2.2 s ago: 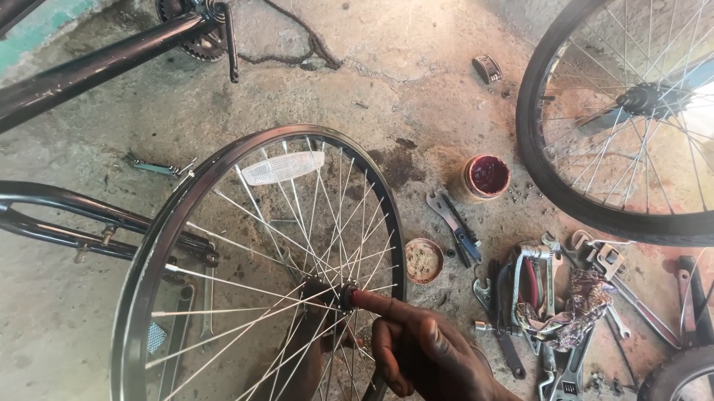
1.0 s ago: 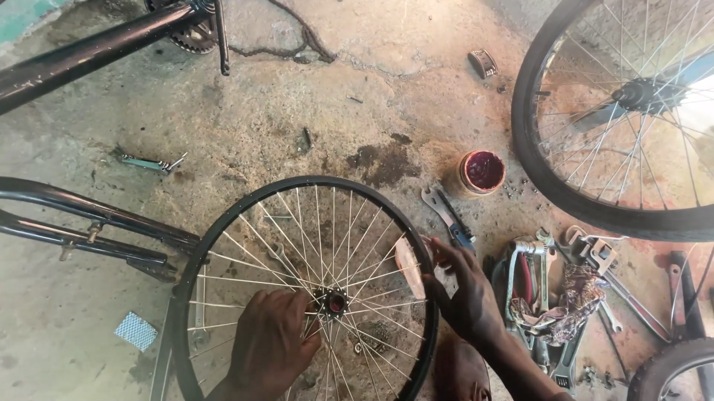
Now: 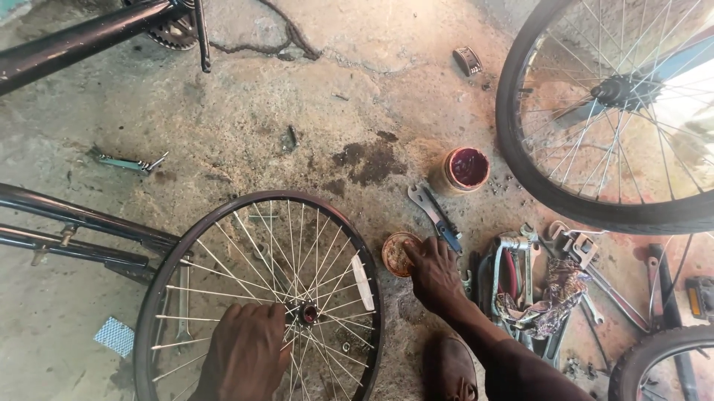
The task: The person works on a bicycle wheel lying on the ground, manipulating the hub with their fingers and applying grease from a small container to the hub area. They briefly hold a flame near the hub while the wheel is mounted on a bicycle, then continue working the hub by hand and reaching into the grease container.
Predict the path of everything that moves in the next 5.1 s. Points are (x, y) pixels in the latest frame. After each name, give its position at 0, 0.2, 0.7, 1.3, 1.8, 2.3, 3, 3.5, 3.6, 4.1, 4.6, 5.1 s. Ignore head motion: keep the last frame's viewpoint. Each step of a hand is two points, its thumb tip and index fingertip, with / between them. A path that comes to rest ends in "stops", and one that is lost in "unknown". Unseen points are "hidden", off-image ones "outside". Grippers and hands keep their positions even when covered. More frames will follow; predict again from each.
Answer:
black spoked bicycle wheel without tire: (292, 313) (292, 314) (293, 310) (309, 306) (311, 308) (312, 309) (314, 309) (278, 290) (272, 285) (280, 308) (293, 301) (299, 307)
left hand: (281, 352)/(274, 322) (282, 354)/(272, 325) (279, 348)/(272, 328) (295, 345)/(290, 316) (296, 344)/(291, 320) (297, 343)/(292, 321) (300, 344)/(296, 322) (275, 331)/(263, 303) (282, 329)/(257, 321) (280, 334)/(279, 346) (295, 343)/(292, 349) (302, 347)/(295, 344)
right hand: (414, 259)/(404, 241) (416, 260)/(404, 242) (406, 264)/(403, 253) (343, 342)/(324, 311) (338, 346)/(319, 314) (340, 353)/(327, 331) (339, 354)/(327, 318) (438, 247)/(438, 232) (433, 254)/(430, 237) (429, 250)/(420, 229) (334, 363)/(316, 296) (324, 368)/(311, 294)

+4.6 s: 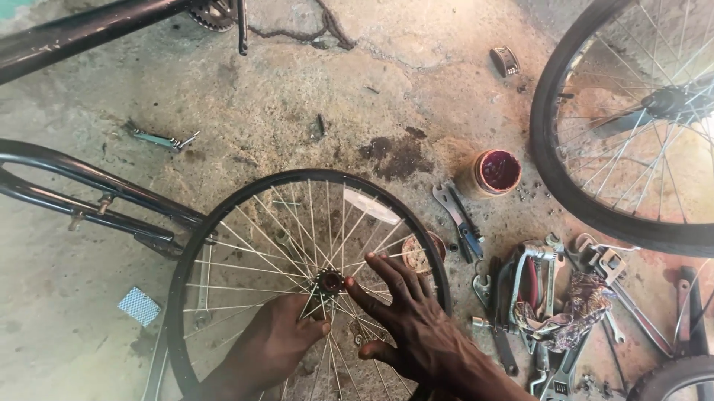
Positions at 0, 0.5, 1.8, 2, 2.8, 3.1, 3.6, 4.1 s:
black spoked bicycle wheel without tire: (321, 286) (325, 293) (330, 295) (332, 295) (315, 296) (329, 296) (303, 295) (294, 310)
left hand: (322, 327)/(318, 333) (327, 332)/(319, 329) (331, 335)/(328, 308) (328, 334)/(328, 327) (322, 330)/(330, 331) (334, 337)/(356, 329) (327, 328)/(341, 327) (325, 340)/(329, 345)
right hand: (364, 350)/(346, 283) (349, 355)/(340, 281) (364, 321)/(346, 295) (363, 322)/(348, 298) (460, 258)/(459, 239) (437, 270)/(460, 236) (439, 265)/(435, 245) (438, 275)/(434, 257)

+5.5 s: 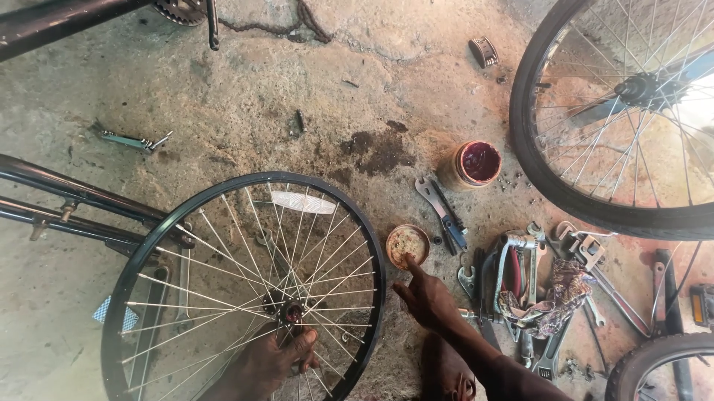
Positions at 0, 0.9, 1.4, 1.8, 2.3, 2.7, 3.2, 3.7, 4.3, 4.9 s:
black spoked bicycle wheel without tire: (277, 307) (291, 302) (305, 301) (307, 302) (308, 303) (311, 307) (311, 306) (311, 304) (309, 305) (331, 292)
left hand: (310, 334)/(313, 350) (331, 352)/(326, 346) (340, 367)/(333, 352) (340, 368)/(329, 355) (340, 368)/(333, 352) (339, 375)/(327, 361) (342, 379)/(336, 363) (339, 372)/(330, 359) (340, 374)/(334, 359) (337, 355)/(352, 329)
right hand: (396, 284)/(410, 256) (388, 288)/(367, 272) (346, 336)/(317, 299) (341, 337)/(318, 304) (342, 335)/(314, 307) (343, 333)/(318, 316) (350, 333)/(331, 312) (337, 343)/(321, 317) (349, 321)/(344, 298) (373, 299)/(379, 275)

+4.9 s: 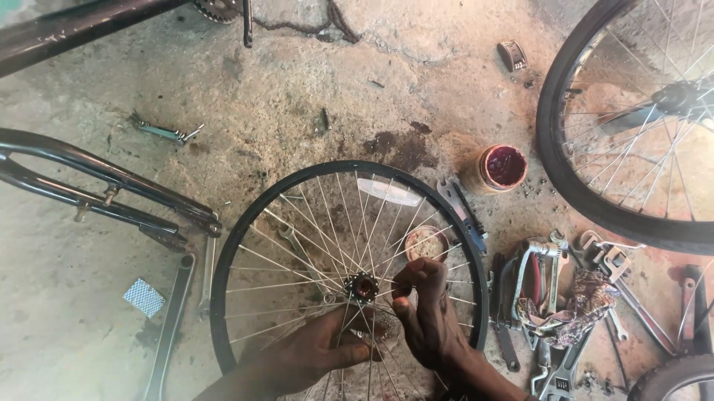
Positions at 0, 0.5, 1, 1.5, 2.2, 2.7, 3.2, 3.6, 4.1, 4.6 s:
black spoked bicycle wheel without tire: (358, 288) (380, 271) (372, 320) (372, 326) (346, 304) (345, 300) (348, 303) (350, 299) (365, 310) (313, 296)
left hand: (363, 350)/(377, 326) (343, 316)/(353, 305) (347, 337)/(357, 272) (354, 346)/(342, 277) (327, 329)/(316, 263) (325, 329)/(312, 262) (328, 332)/(314, 264) (328, 332)/(310, 269) (331, 322)/(322, 262) (286, 318)/(288, 304)
right hand: (401, 297)/(406, 274) (444, 299)/(428, 261) (428, 330)/(398, 273) (421, 320)/(391, 274) (390, 380)/(358, 304) (376, 369)/(361, 308) (369, 366)/(357, 312) (365, 367)/(389, 306) (384, 338)/(395, 304) (444, 258)/(446, 240)

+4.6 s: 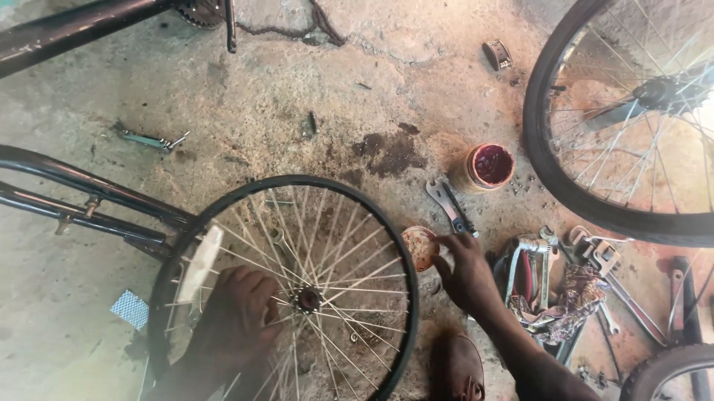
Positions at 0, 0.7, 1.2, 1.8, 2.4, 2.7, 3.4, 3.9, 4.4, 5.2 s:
black spoked bicycle wheel without tire: (300, 299) (297, 306) (302, 308) (306, 309) (307, 312) (309, 312) (322, 310) stops
left hand: (273, 322)/(274, 308) (270, 329)/(271, 316) (275, 328)/(276, 316) (276, 328)/(279, 313) (279, 328)/(281, 315) (283, 330)/(284, 315) (291, 325)/(289, 313) (292, 324)/(292, 311) (293, 329)/(294, 313) (290, 329)/(290, 317)
right hand: (431, 256)/(433, 238) (424, 255)/(416, 238) (418, 249)/(410, 232) (440, 239)/(430, 244) (433, 249)/(428, 245) (420, 259)/(413, 258) (347, 326)/(330, 314) (344, 332)/(329, 318) (340, 344)/(330, 327) (347, 347)/(342, 323)

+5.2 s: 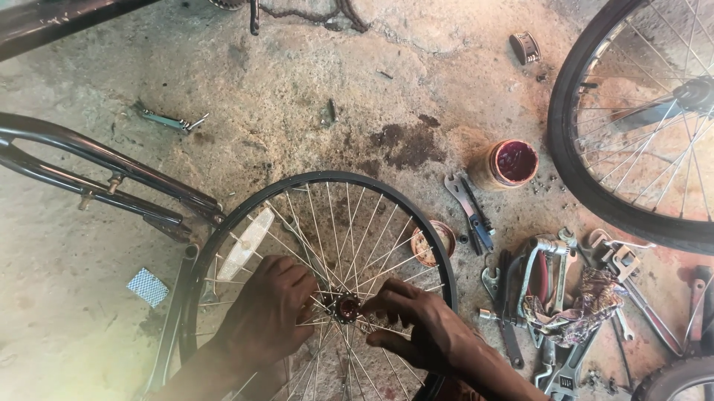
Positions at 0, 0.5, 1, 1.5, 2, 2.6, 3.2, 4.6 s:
black spoked bicycle wheel without tire: (339, 305) (337, 300) (332, 283) (304, 276) (308, 281) (323, 288) (331, 297) (328, 301)
left hand: (305, 319)/(306, 307) (306, 312)/(307, 300) (313, 299)/(299, 290) (319, 313)/(292, 327) (321, 319)/(290, 326) (332, 331)/(302, 338) (338, 335)/(313, 349) (331, 345)/(312, 348)
right hand: (364, 339)/(359, 316) (380, 332)/(374, 316) (448, 261)/(451, 246) (436, 257)/(429, 245) (443, 256)/(441, 241) (389, 281)/(381, 275) (359, 315)/(343, 301) (399, 294)/(403, 285)

